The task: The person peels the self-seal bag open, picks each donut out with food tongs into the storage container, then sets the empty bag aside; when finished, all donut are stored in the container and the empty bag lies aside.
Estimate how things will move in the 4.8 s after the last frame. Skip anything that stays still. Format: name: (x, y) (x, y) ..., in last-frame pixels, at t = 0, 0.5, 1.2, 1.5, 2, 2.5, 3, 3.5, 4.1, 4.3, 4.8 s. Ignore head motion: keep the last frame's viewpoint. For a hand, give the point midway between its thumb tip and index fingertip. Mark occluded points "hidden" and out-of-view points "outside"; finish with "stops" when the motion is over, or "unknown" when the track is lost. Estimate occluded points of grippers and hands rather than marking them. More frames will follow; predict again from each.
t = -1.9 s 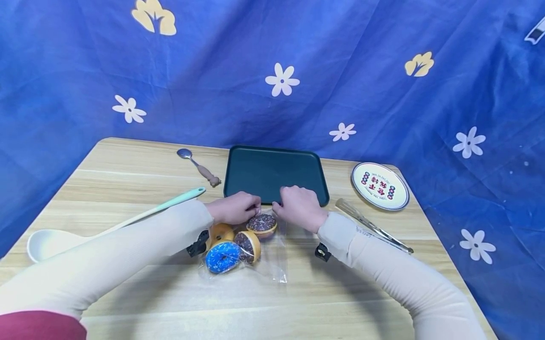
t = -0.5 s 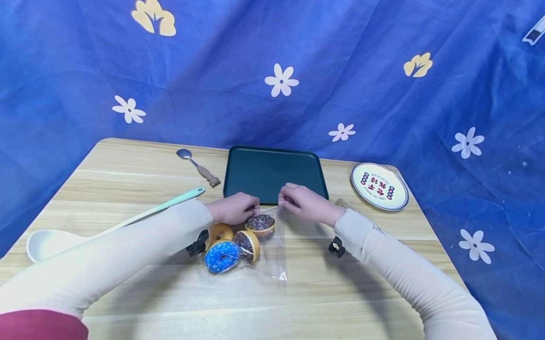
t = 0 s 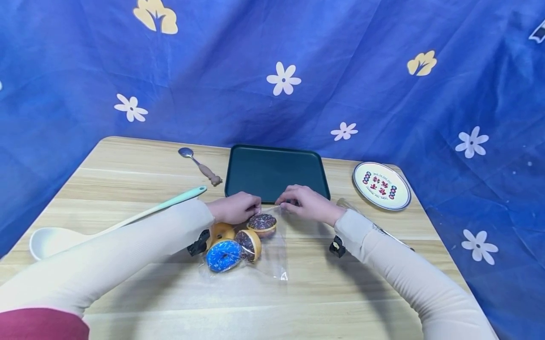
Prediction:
left hand: (243, 214) (243, 213) (243, 214) (243, 214) (245, 214) (245, 213) (245, 214) (244, 213) (250, 211) (253, 219) (252, 234)
right hand: (264, 207) (264, 208) (272, 207) (277, 209) (273, 205) (273, 203) (273, 214) (276, 218) (281, 220) (279, 219) (271, 225)

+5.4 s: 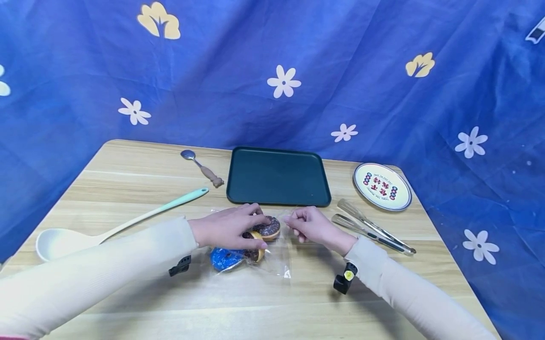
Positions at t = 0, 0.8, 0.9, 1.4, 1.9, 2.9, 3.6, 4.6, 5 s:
right hand: (273, 227) (288, 233) (289, 233) (285, 231) (276, 245) (293, 256) (283, 263) (297, 258) (286, 241)

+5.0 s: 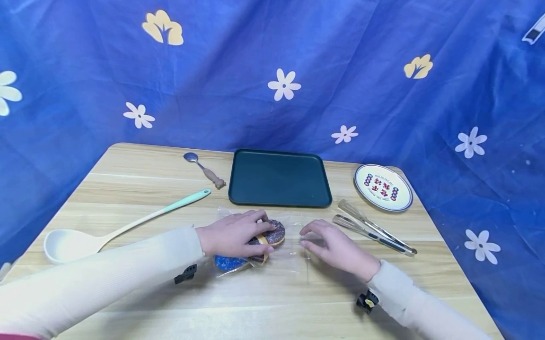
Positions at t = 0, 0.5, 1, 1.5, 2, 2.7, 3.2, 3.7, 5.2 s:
metal food tongs: (376, 231) (376, 231) (376, 231) (376, 231) (376, 231) (368, 226) (362, 225) (338, 234) (311, 232)
left hand: (259, 240) (257, 238) (259, 231) (261, 224) stops
right hand: (287, 241) (277, 245) (277, 245) (277, 244) (298, 233) (357, 234) (353, 230) (331, 239) (310, 236)

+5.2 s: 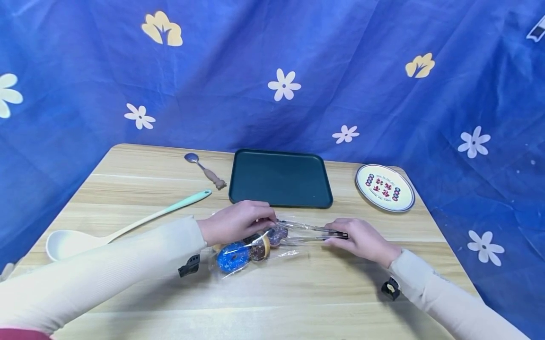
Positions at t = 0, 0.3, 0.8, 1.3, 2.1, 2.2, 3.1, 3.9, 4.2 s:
metal food tongs: (311, 233) (324, 233) (355, 231) (332, 186) (284, 165) (284, 166) (293, 167) (338, 202) (341, 224)
chocolate sprinkle donut: (275, 234) (286, 233) (316, 228) (301, 174) (261, 156) stops
right hand: (311, 237) (325, 237) (357, 236) (333, 196) (282, 172) (282, 172) (290, 175) (335, 210) (338, 228)

